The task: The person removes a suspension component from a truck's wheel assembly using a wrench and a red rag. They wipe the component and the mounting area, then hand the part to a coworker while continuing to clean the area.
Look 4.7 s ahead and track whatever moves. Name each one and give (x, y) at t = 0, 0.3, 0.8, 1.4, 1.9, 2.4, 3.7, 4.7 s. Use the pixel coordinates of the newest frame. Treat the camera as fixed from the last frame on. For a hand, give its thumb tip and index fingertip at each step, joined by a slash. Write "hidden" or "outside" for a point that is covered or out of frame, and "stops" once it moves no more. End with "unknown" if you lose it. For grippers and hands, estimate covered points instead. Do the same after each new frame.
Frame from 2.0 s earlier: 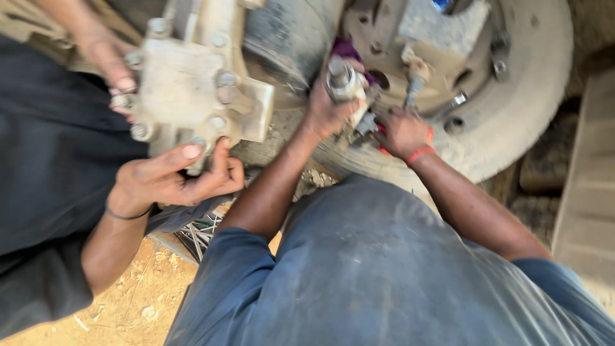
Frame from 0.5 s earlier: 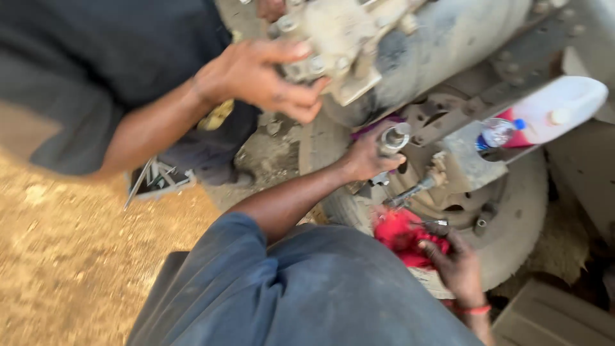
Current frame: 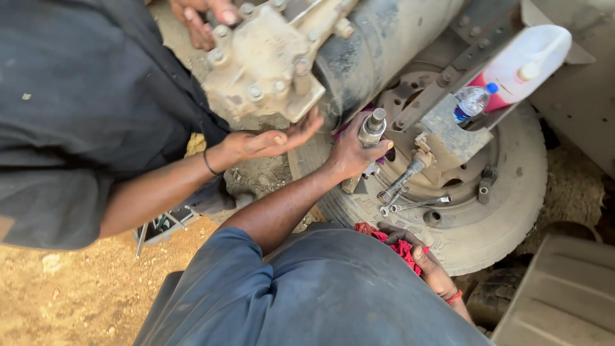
metal steering shaft assembly: (368, 142) (376, 144) (367, 146) (367, 140) (367, 131) (369, 135) (387, 162) (407, 174)
red rag with gold pattern: (396, 246) (400, 236) (409, 252) (532, 238) outside (444, 231) (408, 229) (412, 224)
left hand: (388, 146)/(376, 116) (395, 154)/(383, 123) (390, 153)/(381, 122) (389, 147)/(378, 120) (385, 138)/(373, 116) (388, 143)/(378, 117) (406, 180)/(398, 143) (417, 196)/(418, 154)
right hand: (415, 248)/(389, 248) (407, 230)/(405, 226) (413, 254)/(391, 241) (540, 285)/(528, 226) outside (454, 244)/(452, 210) (398, 226)/(405, 216) (429, 218)/(432, 222)

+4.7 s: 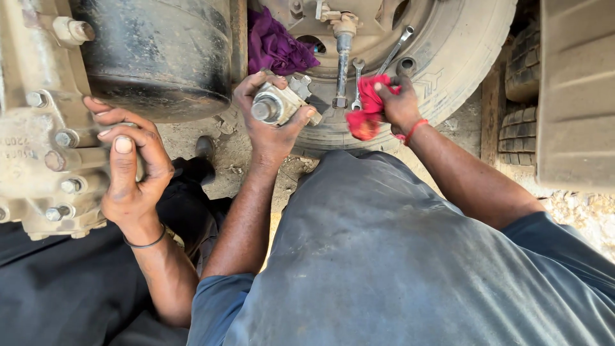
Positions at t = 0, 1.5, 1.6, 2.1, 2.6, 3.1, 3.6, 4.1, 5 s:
metal steering shaft assembly: (279, 104) (274, 111) (272, 112) (270, 113) (281, 100) (256, 151) (260, 174) (243, 185) (244, 180)
red rag with gold pattern: (371, 104) (325, 114) stops
dark metal yoke coupling: hidden outside outside (427, 80) (405, 91) (403, 78) (414, 84) (335, 129) (335, 129)
left hand: (314, 109)/(264, 76) (297, 115)/(268, 95) (295, 116)/(264, 96) (296, 111)/(269, 97) (307, 95)/(284, 86) (276, 160)/(254, 149) (279, 185)/(255, 176) (267, 192)/(242, 188) (266, 184)/(240, 176)
right hand: (378, 86)/(389, 82) (414, 7)/(416, 11) outside/(417, 3) (443, 48)/(447, 51) (416, 72)/(418, 66) (412, 91)/(423, 85) (415, 87)/(433, 80) (278, 121)/(258, 104) (276, 116)/(257, 98)

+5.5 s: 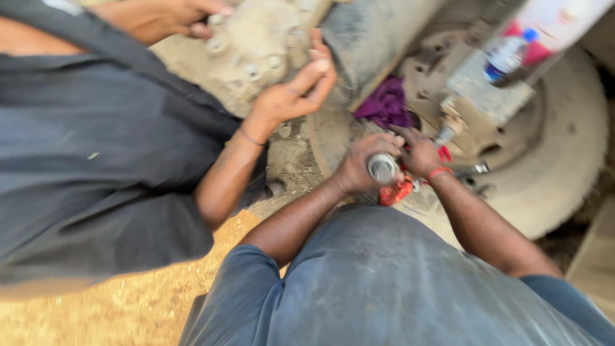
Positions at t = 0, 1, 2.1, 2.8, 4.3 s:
metal steering shaft assembly: (381, 165) (428, 128) (429, 133) stops
dark metal yoke coupling: (486, 191) (499, 211) (542, 110) (491, 87) (488, 93)
left hand: (403, 177)/(396, 151) (460, 121)/(451, 106) (458, 127)/(449, 111) (454, 135)/(447, 112) (458, 136)/(446, 112)
right hand: (395, 148)/(393, 126) (476, 227)/(502, 221) (556, 112)/(531, 102) (505, 73)/(491, 78) (494, 77)/(477, 79)

